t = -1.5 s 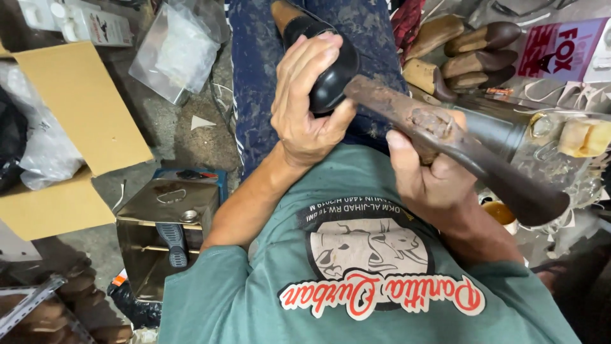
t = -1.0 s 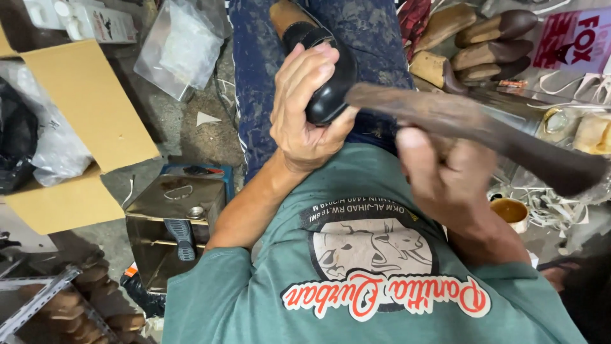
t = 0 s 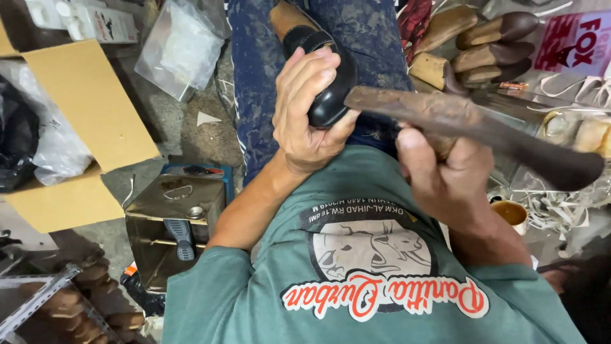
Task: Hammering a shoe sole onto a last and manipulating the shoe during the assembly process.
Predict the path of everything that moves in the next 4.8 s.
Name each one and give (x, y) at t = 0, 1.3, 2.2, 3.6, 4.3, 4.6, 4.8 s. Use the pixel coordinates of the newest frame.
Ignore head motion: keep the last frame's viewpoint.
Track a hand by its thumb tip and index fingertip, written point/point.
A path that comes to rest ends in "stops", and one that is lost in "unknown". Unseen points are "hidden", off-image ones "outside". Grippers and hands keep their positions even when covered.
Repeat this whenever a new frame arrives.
cobbler's hammer with wooden handle: (451, 122) (437, 122) (502, 75) (464, 48) (512, 28) (480, 35) (479, 23)
black loafer on brown wooden last: (317, 65) (329, 24) (334, 61) (331, 68) stops
left hand: (365, 98)/(330, 72) (412, 36)/outside (400, 66)/(382, 27) (399, 68)/(386, 47) (389, 72)/(382, 46) (391, 76)/(382, 40) (389, 77)/(381, 48)
right hand: (412, 136)/(406, 126) (407, 112)/(411, 114) (479, 88)/(471, 81) (441, 68)/(440, 71) (475, 39)/(466, 75) (450, 53)/(455, 34) (451, 39)/(453, 25)

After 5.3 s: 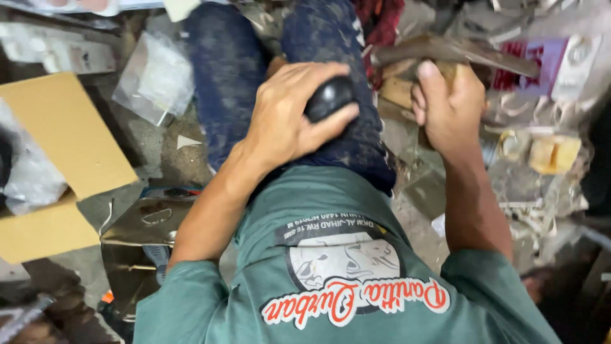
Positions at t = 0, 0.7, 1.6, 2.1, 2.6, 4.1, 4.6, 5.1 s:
cobbler's hammer with wooden handle: (439, 59) (450, 157) (398, 108) (400, 94) (379, 88) (366, 134) stops
black loafer on brown wooden last: (320, 91) (259, 108) (261, 99) (259, 101) (248, 103) (167, 89) (161, 109) (293, 118)
left hand: (351, 111)/(343, 71) (308, 138)/(226, 61) (298, 146)/(220, 74) (285, 145)/(203, 75) (221, 164)/(151, 87) (116, 96)/(142, 55) (105, 124)/(122, 89) (305, 181)/(326, 173)
right hand: (428, 67)/(423, 76) (429, 144)/(443, 122) (377, 119)/(373, 98) (371, 112)/(368, 95) (366, 93)/(366, 103) (356, 87)/(348, 82) (349, 94)/(340, 87) (382, 78)/(329, 82)

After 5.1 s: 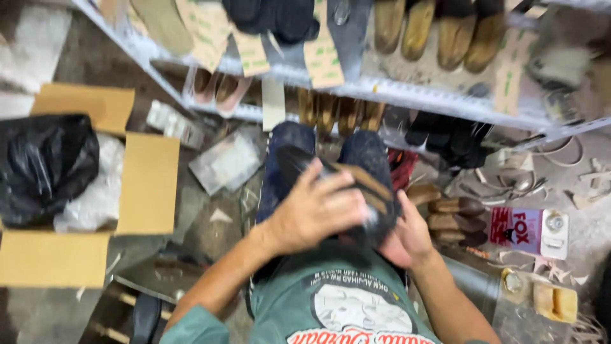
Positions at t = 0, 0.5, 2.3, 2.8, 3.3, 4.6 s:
black loafer on brown wooden last: (342, 193) outside hidden hidden hidden hidden
left hand: (347, 225)/(366, 214) (327, 191)/(317, 162) unknown
right hand: (398, 190)/(362, 187) (426, 7)/outside unknown

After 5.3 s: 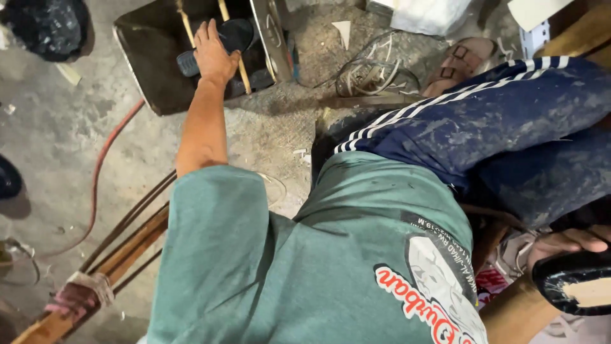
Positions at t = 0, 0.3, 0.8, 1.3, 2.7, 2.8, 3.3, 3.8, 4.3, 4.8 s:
black loafer upper on pale wooden last: (584, 285) (579, 273) outside outside (590, 156) outside outside outside outside outside
black rubber shoe sole: (218, 46) (211, 57) outside outside outside outside outside outside outside outside
left hand: (234, 55)/(211, 23) (243, 60)/(211, 25) outside (584, 94)/outside outside outside outside outside outside outside
right hand: outside (610, 253)/outside outside outside (546, 196)/outside (541, 193)/outside (554, 195)/outside stops

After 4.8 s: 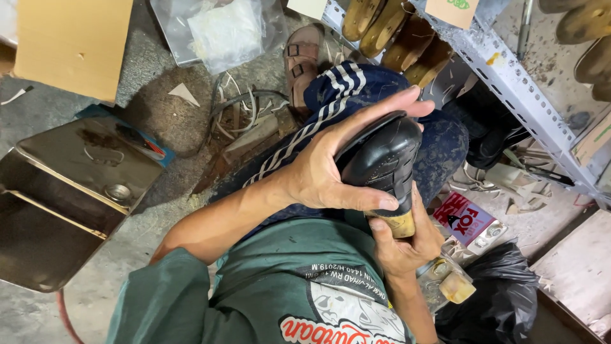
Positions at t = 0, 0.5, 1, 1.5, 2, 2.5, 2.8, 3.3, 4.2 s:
black loafer upper on pale wooden last: (387, 167) (383, 165) (415, 192) (440, 226) (444, 235) (433, 232) (435, 226) (447, 236) (430, 228)
black rubber shoe sole: (363, 136) (361, 130) (393, 196) (422, 258) (434, 262) (424, 256) (426, 252) (434, 265) (419, 256)
left hand: (387, 208)/(411, 94) (390, 198)/(404, 90) (438, 242)/(411, 139) (417, 253)/(450, 231) (422, 255)/(466, 238) (421, 257)/(456, 234) (422, 257)/(452, 230) (430, 263)/(447, 232) (404, 248)/(437, 229)
right hand: (374, 215)/(413, 182) (373, 212)/(413, 181) (450, 177)/(431, 166) (484, 196)/(486, 170) (426, 260)/(471, 272) (426, 263)/(458, 285) (423, 258)/(458, 272) (417, 267)/(529, 232) (413, 263)/(458, 268)

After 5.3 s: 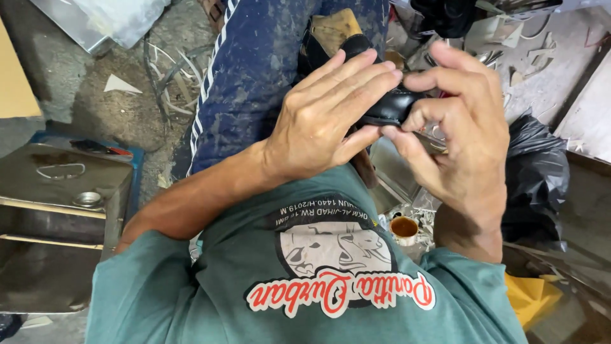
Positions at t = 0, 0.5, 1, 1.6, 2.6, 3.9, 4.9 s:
black loafer upper on pale wooden last: (363, 75) (369, 77) (370, 83) (379, 87) (339, 79) (336, 67) (342, 44)
black rubber shoe sole: (380, 121) (386, 118) (367, 123) (366, 124) (358, 152) (340, 88) (349, 68)
left hand: (379, 128)/(394, 74) (374, 124)/(385, 79) (371, 128)/(370, 77) (367, 131)/(370, 84) (318, 136)/(303, 95) (315, 142)/(296, 106) (337, 73)/(335, 42)
right hand: (385, 126)/(412, 127) (383, 130)/(423, 102) (411, 119)/(460, 56) (377, 126)/(403, 116) (364, 159)/(392, 144) (327, 102)/(374, 6) (355, 97)/(375, 59)

